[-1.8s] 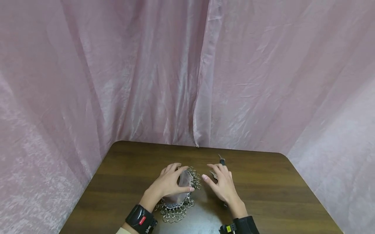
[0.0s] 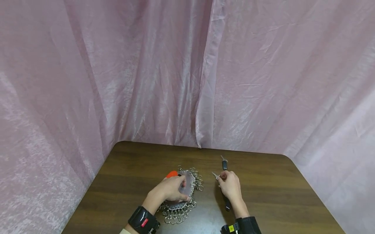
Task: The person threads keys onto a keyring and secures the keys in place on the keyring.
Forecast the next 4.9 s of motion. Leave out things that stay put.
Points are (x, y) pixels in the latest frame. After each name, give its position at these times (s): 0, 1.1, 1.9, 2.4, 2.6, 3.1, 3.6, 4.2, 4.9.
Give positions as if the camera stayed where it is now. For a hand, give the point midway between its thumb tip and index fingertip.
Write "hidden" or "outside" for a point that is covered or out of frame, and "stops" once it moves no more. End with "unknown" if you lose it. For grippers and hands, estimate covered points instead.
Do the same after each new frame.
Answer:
key with black and silver fob: (218, 179) (217, 181) (211, 178) (206, 188) (204, 193) (205, 197) (206, 200) stops
left hand: (186, 193) (186, 193) (191, 187) (189, 189) (189, 188) (187, 188) (192, 193) stops
right hand: (217, 176) (218, 178) (213, 172) (201, 180) (198, 184) (197, 188) (198, 190) stops

